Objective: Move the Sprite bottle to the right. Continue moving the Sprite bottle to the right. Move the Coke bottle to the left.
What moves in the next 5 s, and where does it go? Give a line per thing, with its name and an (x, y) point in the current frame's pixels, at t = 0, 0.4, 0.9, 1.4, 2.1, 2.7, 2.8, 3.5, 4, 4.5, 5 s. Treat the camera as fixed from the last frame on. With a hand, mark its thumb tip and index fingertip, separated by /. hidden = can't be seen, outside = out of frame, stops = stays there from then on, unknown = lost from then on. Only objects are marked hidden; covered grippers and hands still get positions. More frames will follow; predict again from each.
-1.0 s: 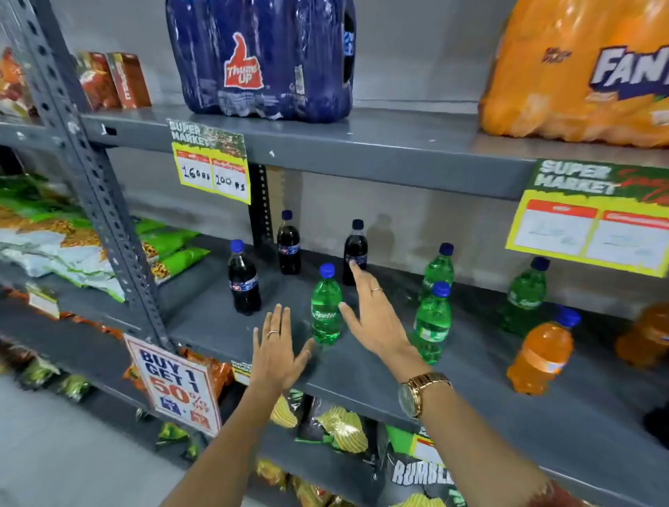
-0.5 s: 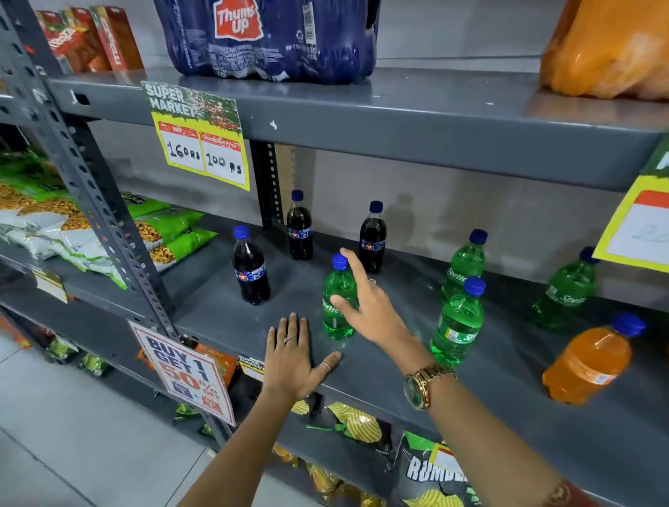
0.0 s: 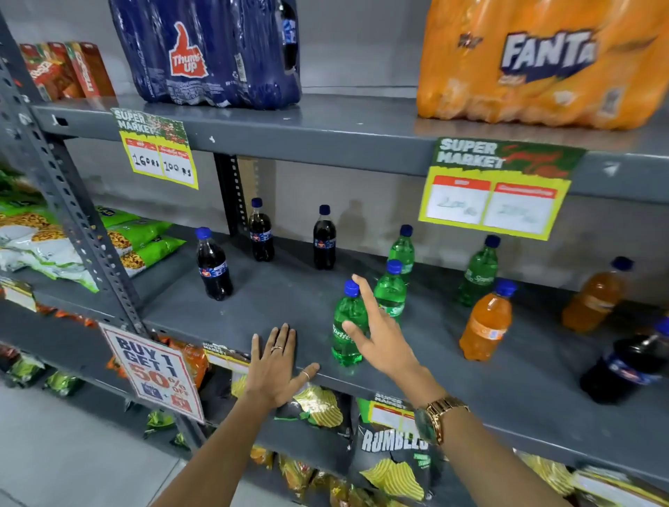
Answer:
green Sprite bottle: (349, 325) (467, 357) (550, 348) (551, 337) stops
dark cola bottle with blue cap: (625, 366) (625, 366) (625, 366) (625, 366) (615, 361) (462, 358) (424, 347) (314, 293) (297, 285) stops
orange Fanta bottle: (487, 323) (487, 323) (487, 323) (487, 323) (487, 323) (487, 323) (487, 323) (487, 323) (487, 323) (487, 323) (502, 314)
left hand: (320, 363)/(292, 326) (407, 384)/(383, 351) (474, 397)/(445, 354) (475, 400)/(446, 355) (476, 399)/(446, 354) (382, 383)/(370, 347) (351, 375)/(338, 340) (282, 354)/(259, 308) (282, 355)/(258, 309) (309, 354)/(294, 322) (359, 368)/(346, 336)
right hand: (340, 318)/(357, 272) (466, 350)/(491, 306) (555, 342)/(594, 300) (552, 329)/(602, 292) (617, 357)/outside (450, 354)/(489, 308) (414, 346)/(449, 298) (292, 291)/(320, 248) (275, 282)/(307, 241) (368, 285)/(374, 275) (469, 313)/(500, 285)

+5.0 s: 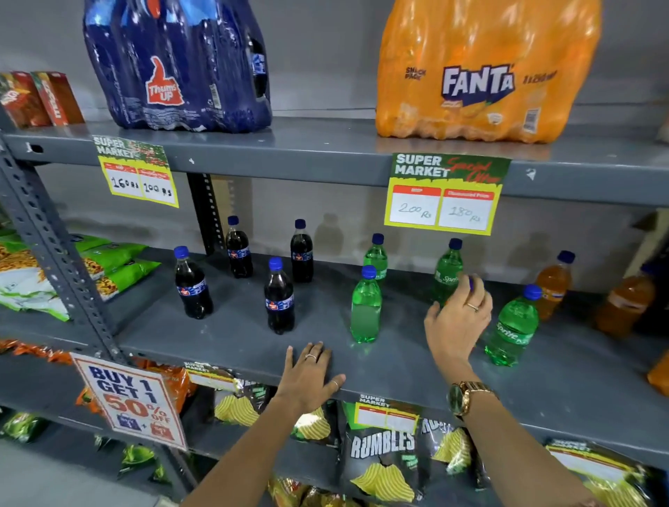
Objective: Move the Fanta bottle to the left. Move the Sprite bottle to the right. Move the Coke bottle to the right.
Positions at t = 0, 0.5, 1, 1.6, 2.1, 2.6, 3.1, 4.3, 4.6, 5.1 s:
green Sprite bottle: (514, 328) (514, 328) (514, 328) (514, 328) (514, 328) (514, 328) (514, 328) (456, 321) stops
orange Fanta bottle: (467, 308) (465, 329) (563, 353) (580, 334) (570, 340) (576, 344) (583, 348) stops
left hand: (342, 372)/(327, 343) (395, 383)/(383, 355) (470, 396)/(455, 360) (485, 398)/(465, 355) (502, 399)/(463, 354) (485, 398)/(463, 355) (484, 396)/(453, 351) (418, 387)/(395, 345) (398, 379)/(384, 346) (305, 363)/(296, 339)
right hand: (439, 310)/(463, 282) (458, 331)/(481, 295) (558, 352)/(591, 313) (566, 330)/(620, 298) (558, 370)/(586, 354) (556, 370)/(604, 358) (510, 359)/(537, 336) (441, 352)/(458, 333) (450, 355)/(476, 349) (350, 353)/(349, 343)

